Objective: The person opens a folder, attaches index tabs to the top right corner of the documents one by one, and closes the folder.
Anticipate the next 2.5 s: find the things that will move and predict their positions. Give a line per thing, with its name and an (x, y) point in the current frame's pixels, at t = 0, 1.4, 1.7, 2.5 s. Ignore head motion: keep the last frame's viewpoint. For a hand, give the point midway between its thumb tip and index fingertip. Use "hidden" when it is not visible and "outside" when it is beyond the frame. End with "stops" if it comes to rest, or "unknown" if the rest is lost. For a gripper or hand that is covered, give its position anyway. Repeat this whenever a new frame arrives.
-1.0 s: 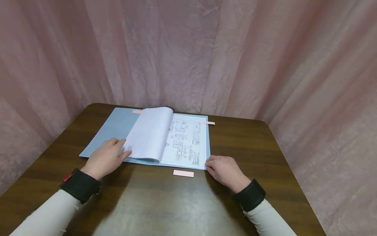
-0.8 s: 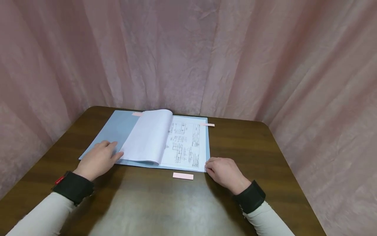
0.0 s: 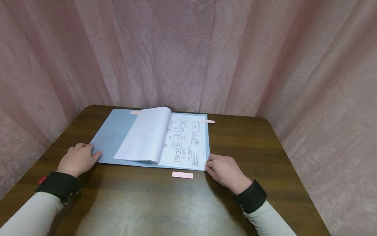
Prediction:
light blue folder with documents: (151, 138) (151, 136) (152, 135) (163, 134)
left hand: (95, 150) (83, 126) (89, 118) (136, 129)

